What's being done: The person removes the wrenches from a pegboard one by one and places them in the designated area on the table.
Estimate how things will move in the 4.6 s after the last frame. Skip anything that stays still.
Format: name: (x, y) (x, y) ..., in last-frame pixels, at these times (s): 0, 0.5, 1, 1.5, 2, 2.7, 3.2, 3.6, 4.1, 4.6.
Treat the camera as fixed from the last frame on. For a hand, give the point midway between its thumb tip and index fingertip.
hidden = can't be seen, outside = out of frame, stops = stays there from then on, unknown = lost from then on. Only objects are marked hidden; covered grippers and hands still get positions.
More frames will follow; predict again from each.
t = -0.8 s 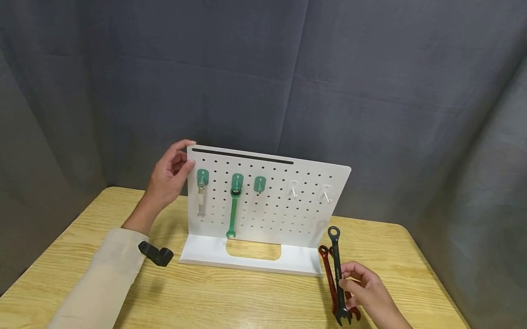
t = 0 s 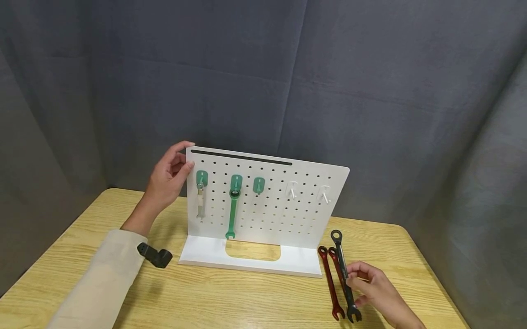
black combination wrench: (344, 274) (348, 275) (352, 280) (355, 283) stops
right hand: (340, 267) (344, 269) (349, 274) (352, 275) (352, 278) (351, 275) (349, 272) (338, 265) (316, 257) (288, 248)

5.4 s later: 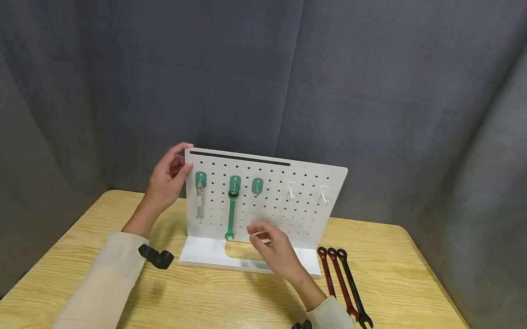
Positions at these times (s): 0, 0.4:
right hand: (250, 230) (242, 223)

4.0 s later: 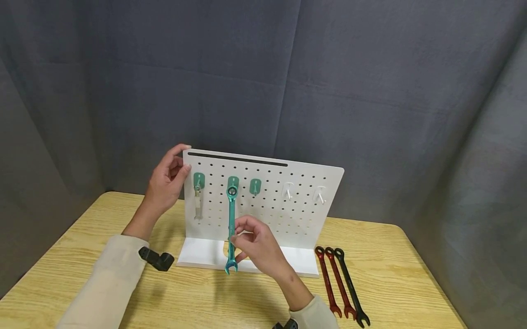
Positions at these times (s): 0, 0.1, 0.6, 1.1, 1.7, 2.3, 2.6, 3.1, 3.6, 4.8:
green combination wrench: (231, 230) (233, 230) (233, 231) (239, 234) (249, 247) (266, 255) (277, 267) (297, 279) (322, 279) (357, 278)
right hand: (234, 231) (235, 231) (236, 232) (241, 236) (251, 247) (267, 255) (278, 266) (296, 275) (319, 275) (351, 273)

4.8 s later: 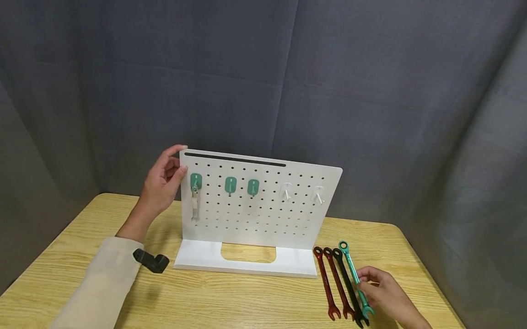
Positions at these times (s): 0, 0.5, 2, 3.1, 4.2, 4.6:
green combination wrench: (356, 278) (361, 283) (361, 288) stops
right hand: (350, 273) (356, 278) (358, 282) (346, 271) (290, 247) (269, 235)

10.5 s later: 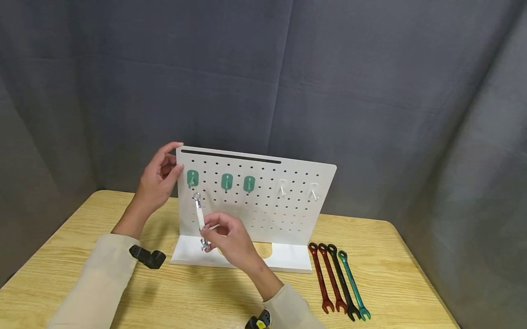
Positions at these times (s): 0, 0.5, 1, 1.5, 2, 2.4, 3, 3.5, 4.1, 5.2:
small silver wrench: hidden (231, 244) (266, 253) (293, 255) (320, 258) (341, 259) (356, 269) (360, 276) (358, 279) (360, 283)

